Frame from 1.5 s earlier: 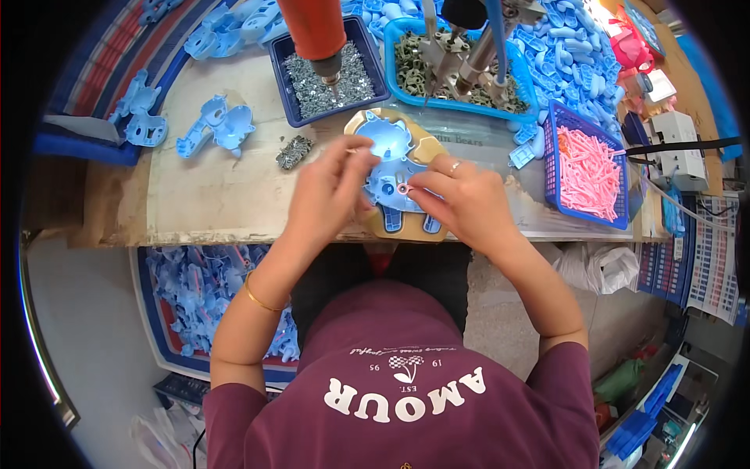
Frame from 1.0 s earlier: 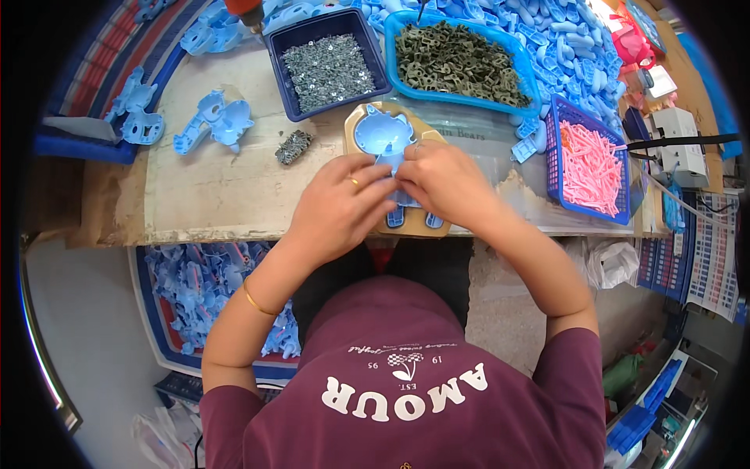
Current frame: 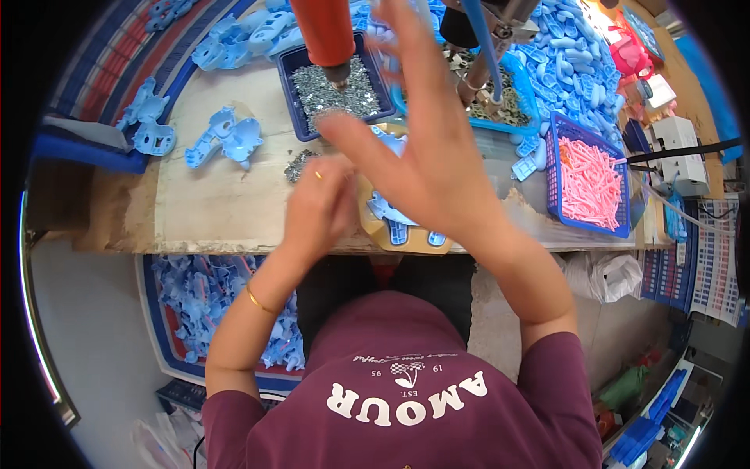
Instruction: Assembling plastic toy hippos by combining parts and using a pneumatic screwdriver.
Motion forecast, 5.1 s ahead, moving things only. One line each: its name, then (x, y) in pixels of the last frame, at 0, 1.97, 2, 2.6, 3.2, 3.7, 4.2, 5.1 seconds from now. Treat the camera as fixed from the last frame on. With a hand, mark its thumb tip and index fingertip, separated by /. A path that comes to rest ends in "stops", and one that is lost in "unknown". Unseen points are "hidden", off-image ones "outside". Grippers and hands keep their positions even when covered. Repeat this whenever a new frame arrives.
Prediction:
blue hippo body shell: (384, 202) (417, 177) (419, 179) (418, 183) (408, 186) (408, 187) (405, 184) (395, 192)
orange electric screwdriver: (325, 29) (519, 99) (519, 101) (511, 112) outside stops
black pneumatic screwdriver: (475, 33) (475, 33) (475, 33) (475, 33) (475, 33) outside (486, 89) (506, 8)
left hand: (350, 186)/(355, 167) (432, 222)/(430, 197) (431, 224)/(432, 198) (429, 222)/(426, 202) (395, 225)/(397, 212) (386, 221)/(392, 206) (394, 228)/(400, 211) (388, 233)/(389, 222)
right hand: (337, 99)/(379, 20) (454, 139)/(454, 106) (459, 138)/(458, 107) (451, 141)/(460, 124) unknown

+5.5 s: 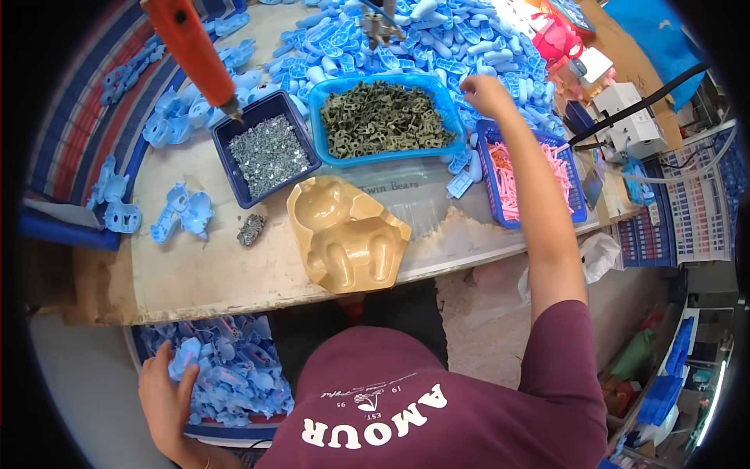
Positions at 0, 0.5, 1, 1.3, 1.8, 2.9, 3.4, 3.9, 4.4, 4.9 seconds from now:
blue hippo body shell: (183, 212) (183, 212) (183, 212) (183, 212) (183, 212) (180, 217) (334, 205) (341, 235) (352, 224) (351, 224)
blue hippo leg piece: hidden (434, 123) (379, 264) (378, 253) (380, 270) stops
blue hippo leg piece: hidden hidden hidden (468, 82) (352, 243) (339, 269) (344, 274) stops
left hand: (188, 372)/(172, 351) (340, 284)/(340, 231) (371, 279)/(386, 256) (382, 285)/(389, 259) (360, 307)/(368, 291) (210, 233)/(198, 230) (257, 254)/(259, 225) (321, 265)/(311, 233) (375, 264)/(376, 222) (374, 262)/(373, 223)
right hand: (458, 94)/(456, 81) (451, 122)/(437, 114) (477, 99)/(470, 86) (470, 93)/(471, 84) (350, 238)/(348, 219) (308, 271)/(304, 262) (361, 230)/(360, 200) (391, 263)/(374, 219) (394, 263)/(383, 221) (408, 151)/(403, 137)

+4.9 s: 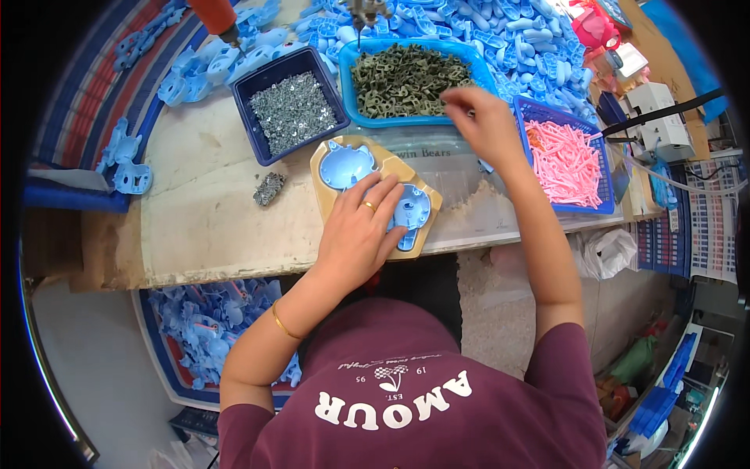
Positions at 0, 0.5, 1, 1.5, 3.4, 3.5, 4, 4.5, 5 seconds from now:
blue hippo body shell: (377, 188) (379, 187) (369, 186) (369, 186) (359, 193) (359, 194) (366, 194) (374, 195) (364, 195)
orange electric screwdriver: (213, 14) (213, 14) (213, 14) (213, 14) (213, 14) (213, 14) (213, 14) (213, 14) (256, 26)
pink plastic lever: hidden hidden hidden (556, 149) (362, 215) (362, 215) (378, 210) (379, 206) (373, 211)
small olive-green bracket: hidden (451, 83) (403, 207) (382, 193) hidden hidden hidden hidden hidden
left hand: (399, 230)/(401, 187) (399, 230)/(402, 189) (393, 194)/(403, 195) (376, 192)/(383, 183) (328, 182)/(330, 171) (328, 186)/(330, 175) (363, 242)/(362, 217) (359, 239)/(364, 214) (292, 157)/(287, 149)
right hand: (441, 117)/(437, 102) (452, 88)/(447, 82) (441, 208)/(427, 198) (553, 154)/(553, 150) (371, 216)/(376, 208) (371, 216)/(377, 208) (389, 215)/(392, 204) (408, 208)/(411, 203) (281, 53)/outside

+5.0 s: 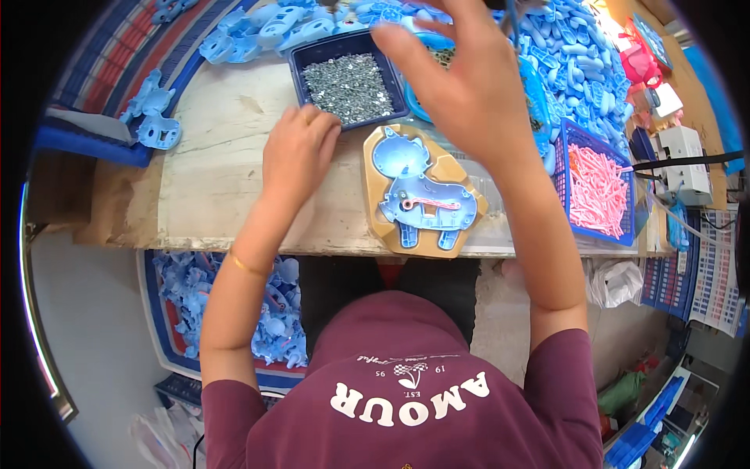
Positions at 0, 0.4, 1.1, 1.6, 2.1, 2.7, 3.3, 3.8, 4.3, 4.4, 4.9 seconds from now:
blue hippo body shell: (417, 188) (417, 188) (417, 188) (428, 189) (432, 185) (435, 183) (422, 188) stops
orange electric screwdriver: (303, 3) (364, 16) (460, 35) (528, 91) (532, 120) (514, 109) (327, 15) stops
black pneumatic screwdriver: (485, 40) (485, 40) (485, 40) (485, 40) (485, 40) (484, 23) (483, 9) (510, 106) (515, 105) (540, 95) (533, 81)
left hand: (343, 134)/(340, 125) (359, 111)/(347, 105) (415, 166)/(404, 155) (442, 212)/(443, 172) (440, 231)/(440, 207) (439, 229)/(441, 197) (417, 225)/(407, 178) (421, 226)/(412, 184) (416, 228)/(408, 186) (420, 228)/(412, 184) (430, 212)/(429, 171)
right hand: (388, 23)/outside outside (382, 64)/(388, 29) (448, 141)/(447, 100) (475, 148)/(479, 124) (450, 146)/(457, 109) unknown

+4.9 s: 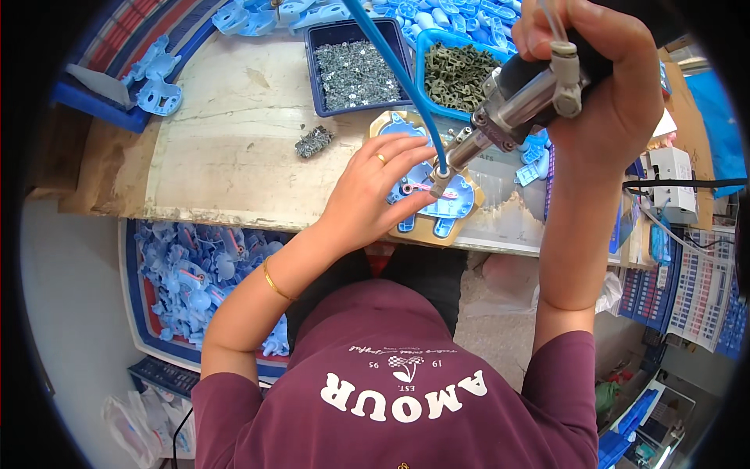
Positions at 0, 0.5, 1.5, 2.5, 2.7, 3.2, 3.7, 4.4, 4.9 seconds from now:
blue hippo body shell: (422, 174) (416, 177) (423, 175) (412, 176) (352, 219) hidden hidden hidden hidden
black pneumatic screwdriver: (539, 82) (546, 110) (497, 105) (520, 16) (455, 11) stops
pink plastic lever: (422, 188) (416, 186) (434, 192) (426, 190) (376, 228) hidden hidden hidden hidden
blue hippo leg piece: (443, 226) (443, 226) (443, 226) (435, 227) (387, 275) hidden hidden hidden hidden
blue hippo leg piece: (405, 223) (405, 223) (405, 223) (403, 224) (337, 274) hidden hidden hidden hidden
blue hippo leg piece: hidden hidden hidden hidden hidden hidden (489, 179) (447, 204) (443, 225)
blue hippo leg piece: hidden hidden hidden hidden hidden hidden hidden (521, 77) (407, 205)
left hand: (428, 198)/(430, 157) (428, 206)/(428, 197) (391, 200)/(385, 195) (391, 215)/(401, 200) (315, 256)/(315, 243) (229, 250)/(225, 200) (453, 213)/(475, 190) (431, 243)/(447, 221) (294, 182)/(301, 166)

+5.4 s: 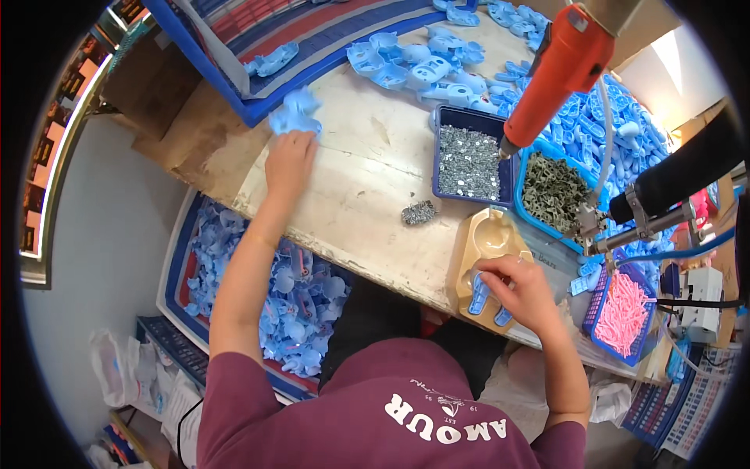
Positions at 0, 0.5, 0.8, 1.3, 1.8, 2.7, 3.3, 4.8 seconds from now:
blue hippo body shell: (296, 116) (468, 239) (511, 275) (507, 276) (507, 275) (507, 273) (507, 273) (497, 265)
pink plastic lever: hidden hidden hidden hidden hidden hidden (623, 272) (490, 284)
small olive-green bracket: hidden hidden hidden hidden hidden (517, 275) (503, 266) hidden
left hand: (315, 146)/(311, 137) (458, 319)/(476, 309) (468, 313)/(493, 272) (490, 305)/(514, 265) unknown
right hand: (485, 277)/(482, 266) (488, 262)/(488, 249) (521, 283)/(526, 272) (519, 317)/(532, 281) (546, 270)/(549, 257) (559, 275)/(554, 272) (622, 275)/(623, 274) (494, 288)/(499, 283)

